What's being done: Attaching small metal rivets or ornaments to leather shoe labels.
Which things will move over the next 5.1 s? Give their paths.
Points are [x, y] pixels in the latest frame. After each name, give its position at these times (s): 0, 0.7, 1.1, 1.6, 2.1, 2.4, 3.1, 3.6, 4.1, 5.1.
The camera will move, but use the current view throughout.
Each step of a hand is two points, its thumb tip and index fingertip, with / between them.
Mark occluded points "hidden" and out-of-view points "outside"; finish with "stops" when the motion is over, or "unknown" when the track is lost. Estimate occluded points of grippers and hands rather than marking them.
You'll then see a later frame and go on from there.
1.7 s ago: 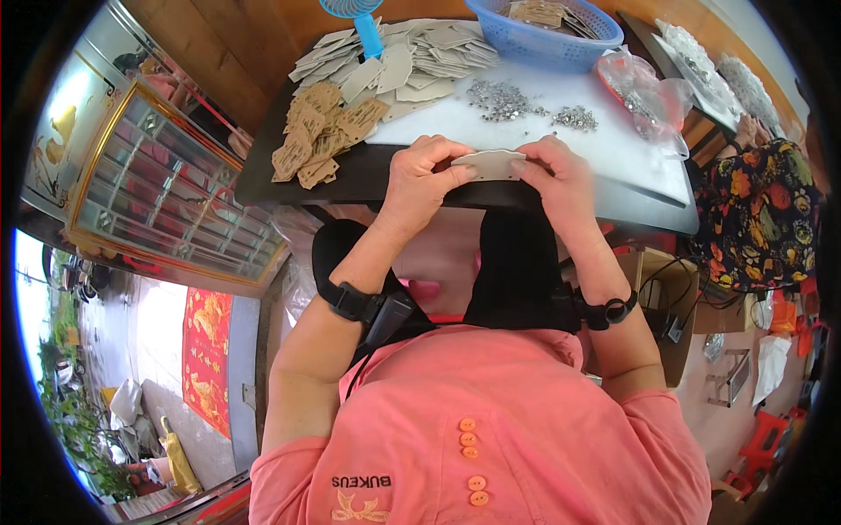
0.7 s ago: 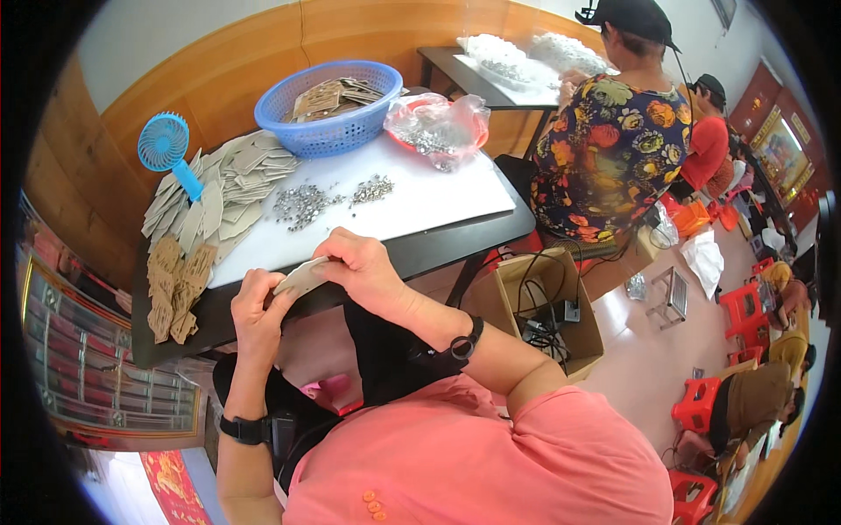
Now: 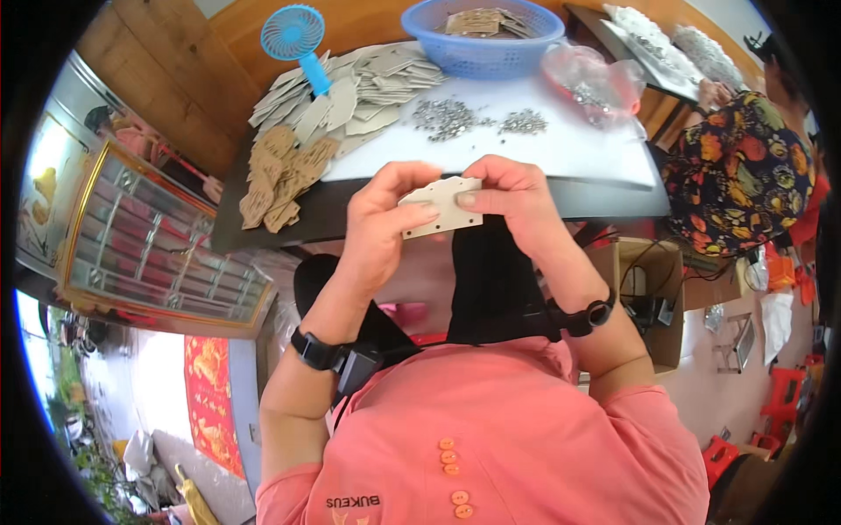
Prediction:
beige leather label with brown printed layer: [442, 207] [447, 214] [448, 215] [436, 201] [423, 181] [424, 180] [423, 177] [420, 180] [420, 183] [419, 213]
left hand: [433, 205]/[435, 178] [452, 216]/[453, 178] [449, 211]/[450, 184] [436, 191]/[436, 177] [425, 170]/[421, 155] [425, 175]/[420, 156] [426, 171]/[419, 154] [425, 175]/[419, 156] [427, 179]/[422, 160] [434, 218]/[429, 204]
right hand: [460, 198]/[458, 187] [471, 205]/[475, 194] [470, 207]/[473, 199] [477, 184]/[480, 183] [485, 142]/[482, 140] [486, 144]/[485, 141] [452, 148]/[453, 141] [438, 162]/[441, 155] [442, 163]/[447, 157] [456, 199]/[467, 190]

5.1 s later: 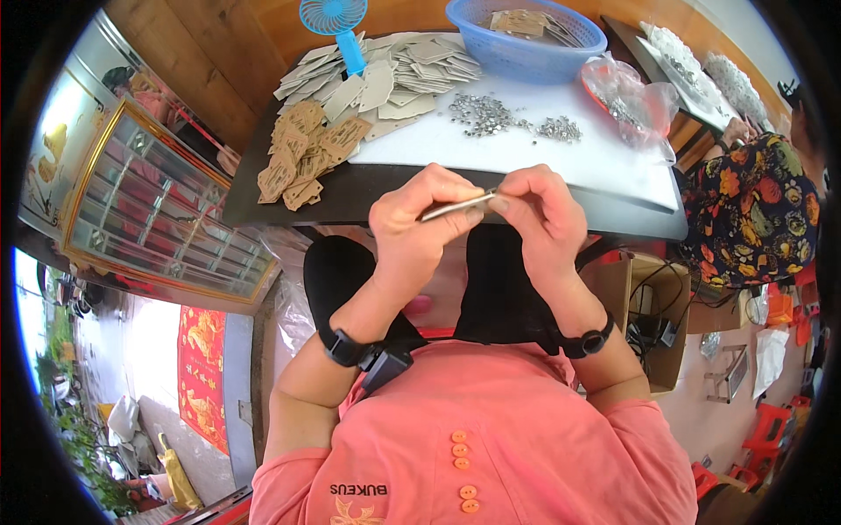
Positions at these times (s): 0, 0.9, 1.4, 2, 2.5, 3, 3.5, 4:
beige leather label with brown printed layer: [457, 206] [490, 289] [498, 286] [512, 227] [510, 221] [528, 213] [482, 172] [485, 176]
left hand: [473, 212]/[470, 198] [515, 292]/[525, 274] [522, 301]/[528, 282] [493, 216]/[498, 196] [499, 224]/[501, 188] [516, 222]/[519, 186] [474, 177]/[471, 151] [476, 181]/[477, 153]
right hand: [497, 196]/[508, 189] [523, 288]/[546, 273] [535, 278]/[553, 254] [541, 218]/[542, 210] [545, 208]/[540, 199] [551, 194]/[544, 188] [538, 100]/[534, 98] [585, 126]/[586, 125]

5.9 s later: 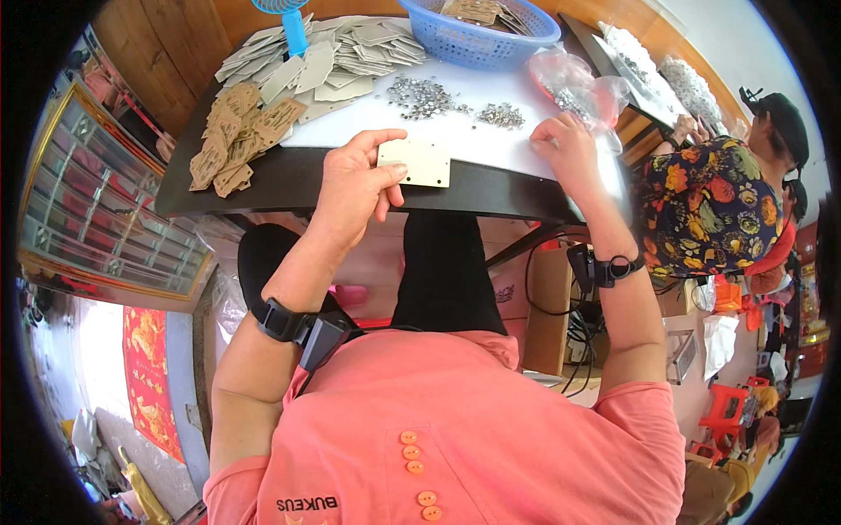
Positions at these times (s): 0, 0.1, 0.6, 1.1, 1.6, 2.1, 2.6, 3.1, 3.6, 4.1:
right hand: [537, 145]/[538, 142] [536, 143]/[538, 141] [520, 142]/[523, 138] [423, 150]/[425, 142] [425, 148]/[431, 142] [422, 149]/[429, 143] [416, 145]/[422, 137] [419, 147]/[427, 142] [423, 149]/[431, 143] [424, 154]/[434, 148]

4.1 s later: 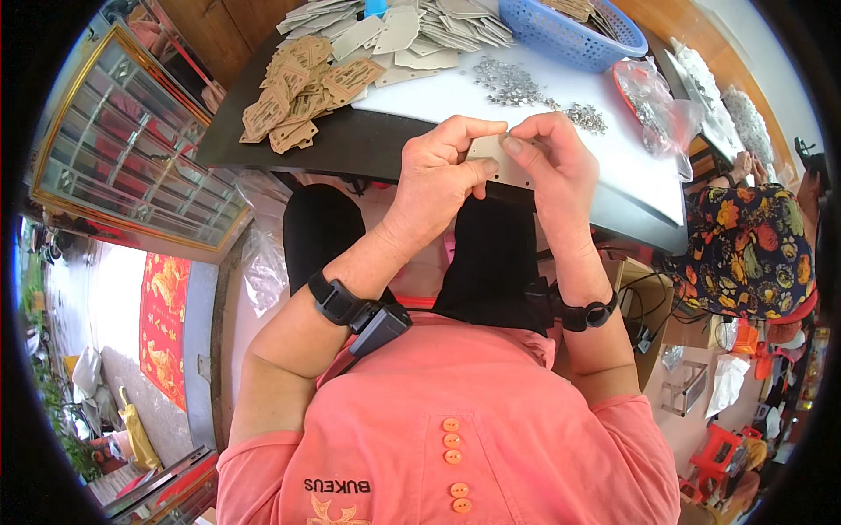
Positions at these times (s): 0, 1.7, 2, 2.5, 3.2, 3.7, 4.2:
beige leather label with brown printed layer: [502, 161] [538, 184] [533, 187] [521, 163] [524, 168] stops
left hand: [497, 166]/[504, 128] [525, 178]/[528, 161] [523, 181]/[528, 166] [499, 151]/[502, 143] [506, 158]/[510, 148] stops
right hand: [511, 143]/[521, 139] [562, 173]/[563, 167] [556, 170]/[560, 161] [608, 143]/[610, 139] [586, 116]/[583, 111] [577, 115]/[576, 108] [572, 108]/[571, 102]

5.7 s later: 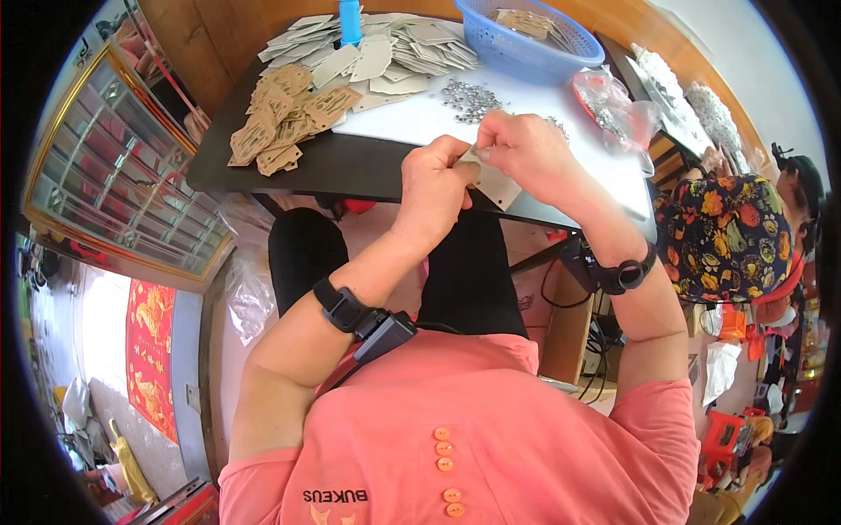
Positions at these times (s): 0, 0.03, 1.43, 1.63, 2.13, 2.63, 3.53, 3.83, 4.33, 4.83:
beige leather label with brown printed layer: [491, 180] [489, 180] [484, 179] [485, 181] [488, 182] [508, 181] [464, 175] [473, 178] stops
left hand: [474, 170]/[477, 159] [474, 170]/[477, 158] [488, 168]/[483, 164] [485, 167]/[482, 162] [481, 176]/[479, 169] [494, 190]/[490, 156] [420, 167]/[421, 145] [455, 196]/[469, 177] [466, 208]/[477, 184] [454, 199]/[468, 186]
right hand: [488, 152]/[491, 147] [488, 151]/[490, 147] [487, 151]/[493, 147] [486, 148]/[485, 136] [486, 152]/[485, 145] [506, 145]/[503, 142] [483, 164]/[485, 155] [509, 164]/[512, 159] [490, 224]/[496, 196] [484, 227]/[494, 192]

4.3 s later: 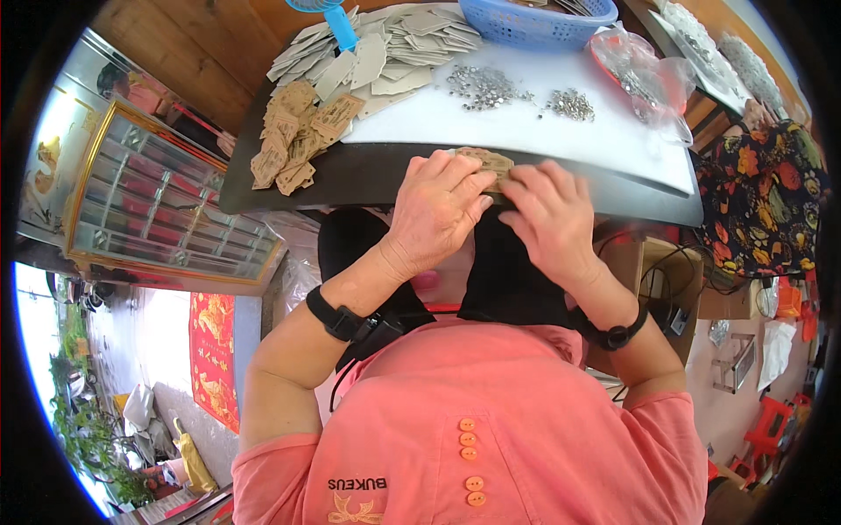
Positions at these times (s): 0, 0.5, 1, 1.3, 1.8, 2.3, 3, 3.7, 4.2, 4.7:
left hand: [485, 204]/[492, 178] [473, 195]/[485, 180] [465, 190]/[474, 178] [461, 181]/[470, 169] [451, 183]/[462, 170] [455, 182]/[467, 172] [456, 193]/[472, 181] [454, 200]/[465, 189] [453, 194]/[458, 183] [463, 186]/[461, 174]
right hand: [513, 217]/[514, 188] [507, 221]/[510, 185] [501, 213]/[509, 184] [500, 205]/[503, 185] [489, 218]/[496, 195] [495, 289]/[507, 274] [542, 182]/[543, 170] [470, 175]/[472, 167] [480, 193]/[481, 185] [529, 188]/[526, 195]

